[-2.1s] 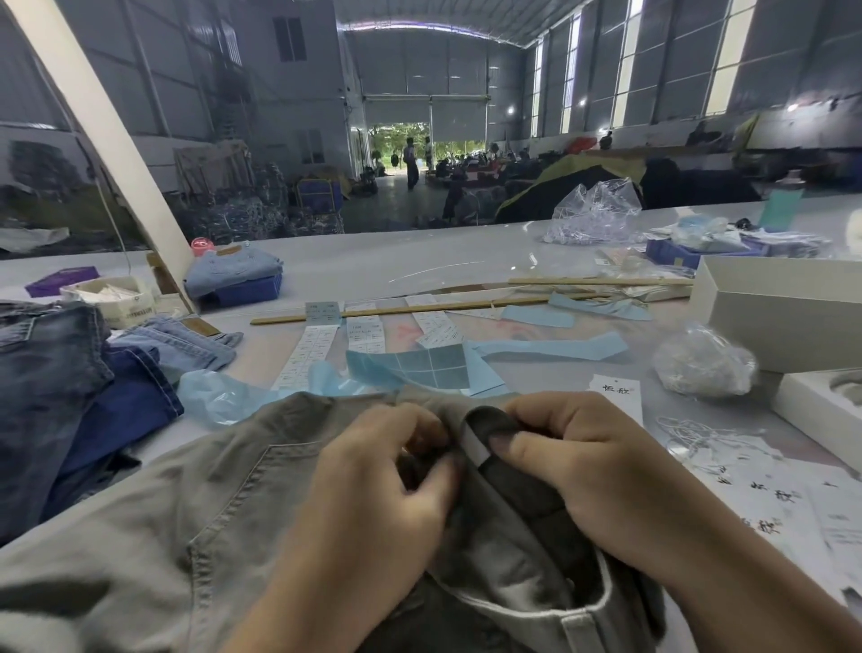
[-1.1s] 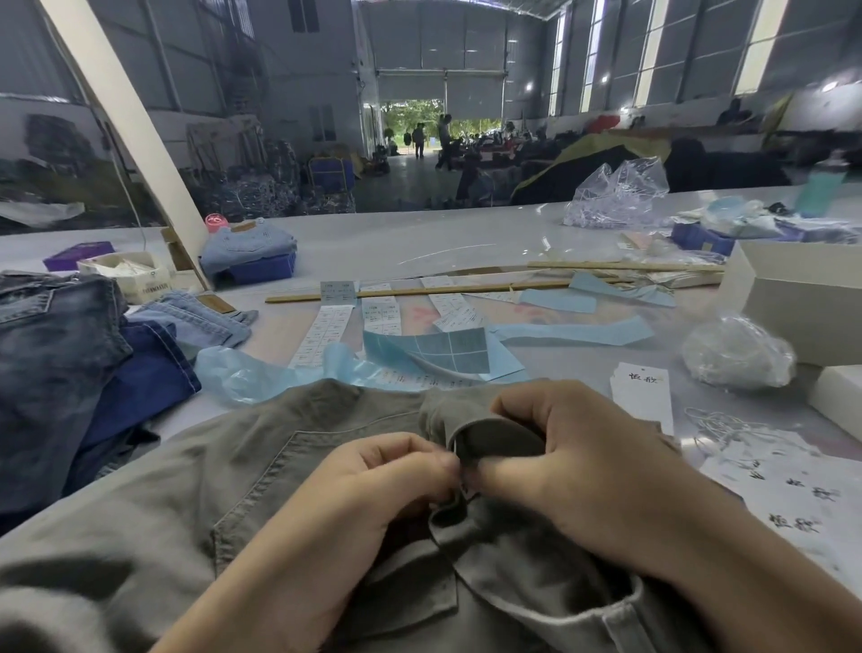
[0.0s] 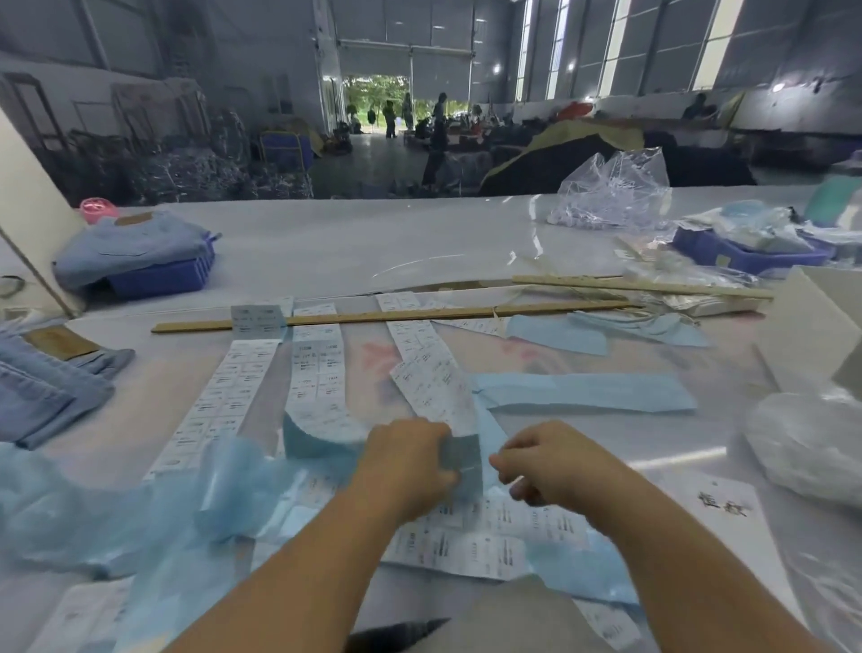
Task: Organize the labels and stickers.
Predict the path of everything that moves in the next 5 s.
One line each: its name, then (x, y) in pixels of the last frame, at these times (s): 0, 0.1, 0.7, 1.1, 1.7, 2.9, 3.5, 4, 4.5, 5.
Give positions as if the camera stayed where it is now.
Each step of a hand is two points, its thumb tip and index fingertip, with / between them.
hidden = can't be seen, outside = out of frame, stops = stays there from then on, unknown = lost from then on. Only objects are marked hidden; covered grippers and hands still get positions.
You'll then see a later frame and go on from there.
folded blue-backed sticker sheet: (455, 455) (462, 465) (458, 407) (471, 405) (472, 431) (350, 409) stops
long sticker strip with loose blue backing: (451, 545) (451, 545) (451, 545) (451, 545) (444, 547) (355, 509) (443, 568) (440, 564) (465, 541) (465, 541)
small white size sticker: hidden hidden hidden hidden hidden (511, 448) (525, 459) (499, 478) (592, 420) (795, 541)
left hand: (454, 469)/(449, 455) (445, 480)/(460, 462) (461, 475)/(477, 450) (461, 481)/(476, 441) (447, 432)/(454, 412) (496, 496)/(494, 492) (509, 482)/(503, 477) (488, 464)/(494, 471) (546, 399)/(577, 403) (789, 481)/(817, 476)
right hand: (487, 464)/(494, 473) (468, 443)/(476, 471) (501, 462)/(478, 478) (511, 482)/(478, 473) (518, 578)/(512, 485) (526, 471)/(527, 518) (517, 490)/(498, 478) (512, 509)/(503, 510) (571, 542)/(587, 583) (815, 546)/(819, 553)

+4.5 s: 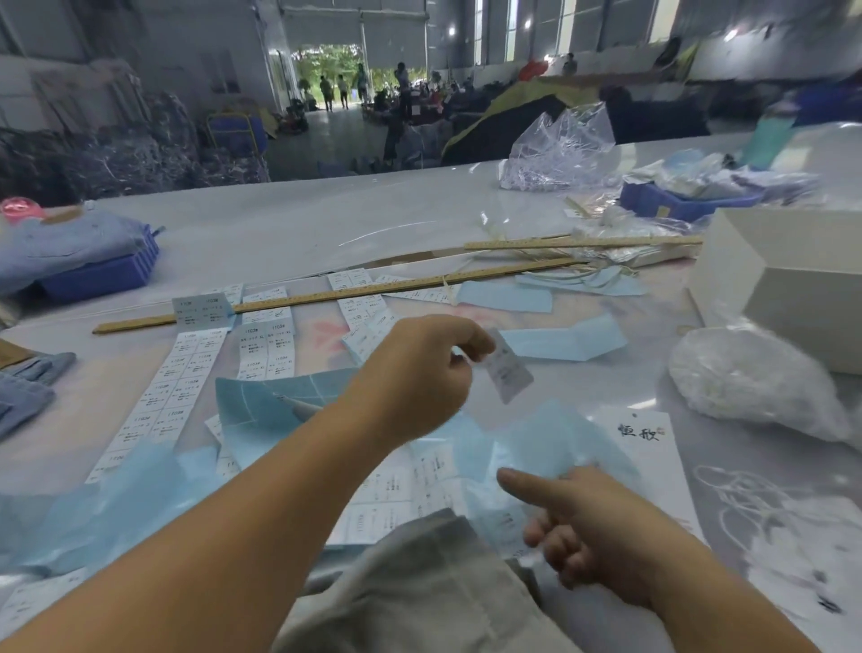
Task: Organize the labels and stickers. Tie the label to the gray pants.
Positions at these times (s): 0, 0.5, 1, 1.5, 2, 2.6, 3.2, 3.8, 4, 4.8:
long sticker strip with loose blue backing: (397, 491) (397, 491) (365, 485) (395, 485) stops
small white size sticker: (506, 366) (687, 454) (661, 467) (646, 477) (644, 479) (643, 483) (643, 472) (679, 453) (674, 469) hidden
white hang tag with black calligraphy: (649, 458) (649, 458) (649, 458) (655, 481) (652, 480) (649, 479) (660, 467) (690, 440) (686, 460) hidden
left hand: (463, 351)/(493, 352) (683, 402)/(705, 395) (589, 482)/(546, 425) (620, 454)/(606, 466) (648, 454)/(599, 465) (627, 474)/(594, 465) (596, 430)/(601, 446) (649, 425)/(656, 440) (676, 381)/(680, 386) unknown
right hand: (489, 479)/(514, 515) (706, 457)/(705, 461) (675, 463)/(701, 485) (666, 470)/(680, 486) (750, 491)/(755, 502) (730, 509)/(738, 526) (741, 472)/(746, 489) (691, 437)/(689, 465) (686, 449)/(697, 469) unknown

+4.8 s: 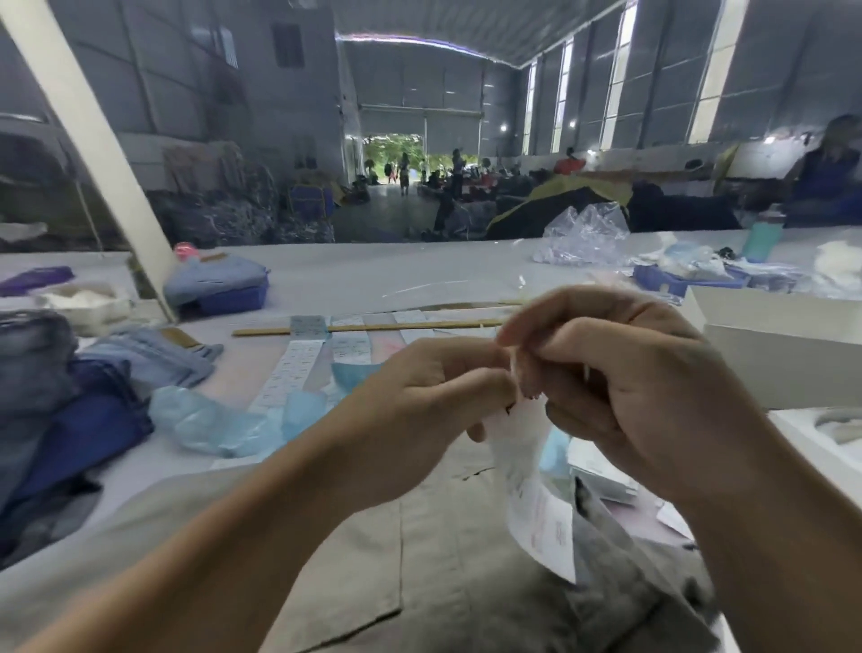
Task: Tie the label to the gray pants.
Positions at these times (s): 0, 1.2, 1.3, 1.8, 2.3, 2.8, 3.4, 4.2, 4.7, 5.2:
small white size sticker: (523, 471) (502, 606) (516, 615) outside outside outside outside outside outside outside
white hang tag with black calligraphy: (528, 478) (527, 649) outside outside outside outside outside outside outside outside
thin white tag string: (517, 366) (580, 498) (583, 507) (586, 453) (622, 463) (544, 515) (551, 559) (561, 552) (545, 545) (531, 539)
left hand: (511, 390)/(540, 419) (604, 520)/(578, 506) (555, 491)/(532, 488) (502, 512)/(503, 527) (513, 537)/(522, 555) (546, 558)/(568, 483) (552, 586)/(586, 478) (529, 599)/(587, 519) (562, 610)/(541, 538) (523, 569)/(499, 490)
right hand: (542, 357)/(503, 349) (567, 528)/(582, 550) (577, 542)/(591, 566) (641, 429)/(611, 427) (611, 522)/(599, 441) (559, 535)/(548, 521) (575, 577)/(593, 579) (557, 579)/(566, 577) (535, 556)/(510, 563) (509, 554)/(512, 576)

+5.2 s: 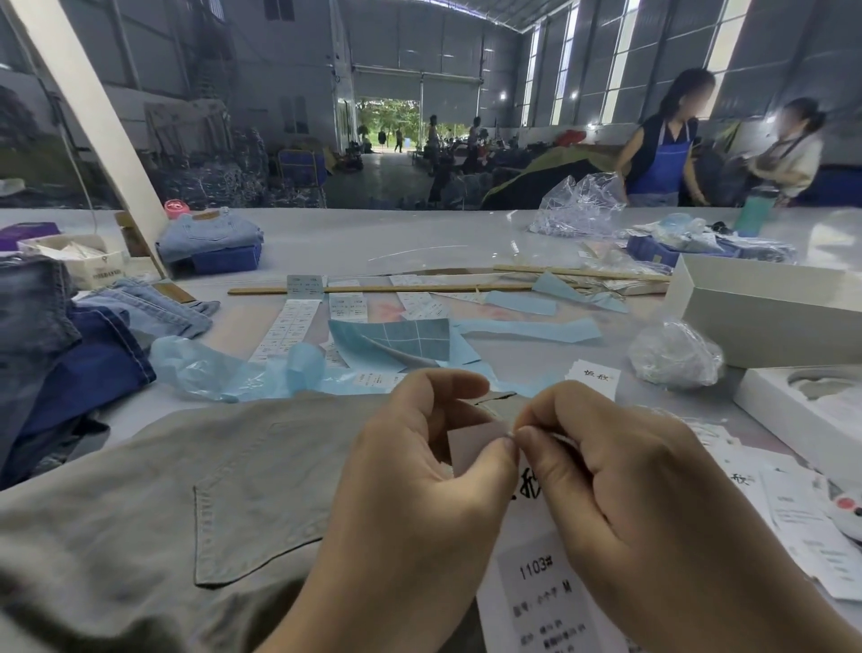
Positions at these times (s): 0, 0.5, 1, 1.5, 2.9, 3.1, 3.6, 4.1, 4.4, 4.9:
gray pants: (249, 505) (249, 505) (249, 505) (249, 505) (253, 510) (251, 511) (273, 521) stops
small white size sticker: (543, 606) (546, 597) (541, 606) (642, 609) hidden hidden outside hidden hidden hidden
white hang tag with black calligraphy: (536, 572) (529, 570) (528, 567) (636, 595) hidden outside outside (629, 635) (634, 646) outside
thin white tag string: (531, 431) (520, 430) (509, 426) hidden hidden hidden (564, 493) (680, 535) (712, 519) (735, 508)
left hand: (525, 449)/(504, 391) (514, 472)/(518, 396) (516, 447)/(502, 428) (597, 484)/(584, 450) (566, 482)/(621, 515) (580, 491)/(631, 516) (509, 436)/(534, 446) (652, 448)/(673, 448) (717, 456)/(734, 462) (736, 508)/(739, 511)
right hand: (513, 437)/(515, 457) (522, 442)/(528, 459) (524, 432)/(507, 466) (576, 493)/(528, 412) (600, 537)/(626, 573) (587, 536)/(610, 568) (624, 595)/(594, 567) (739, 529)/(673, 514) (748, 500)/(670, 437) (846, 589)/(712, 461)

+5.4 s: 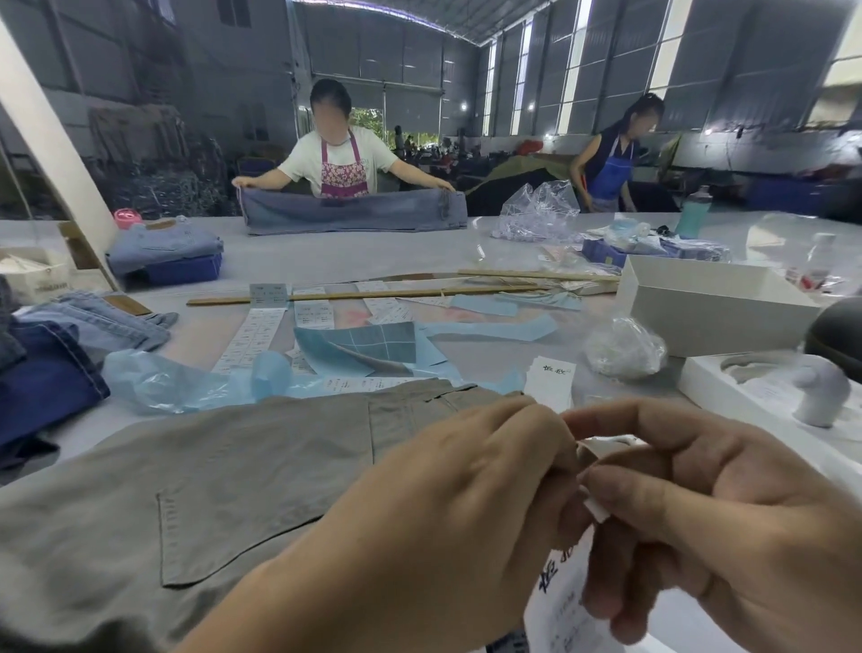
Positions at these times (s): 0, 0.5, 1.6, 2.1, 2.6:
small white size sticker: (572, 630) (550, 617) (526, 607) stops
white hang tag with black calligraphy: (563, 606) (544, 585) (522, 578) (528, 586) (534, 593)
thin white tag string: (586, 487) (552, 478) (533, 455) (539, 450) (544, 446)
left hand: (580, 463)/(567, 485) (555, 446)/(557, 452) unknown
right hand: (610, 505)/(530, 441) (605, 497)/(559, 459) (560, 480)/(556, 462) unknown

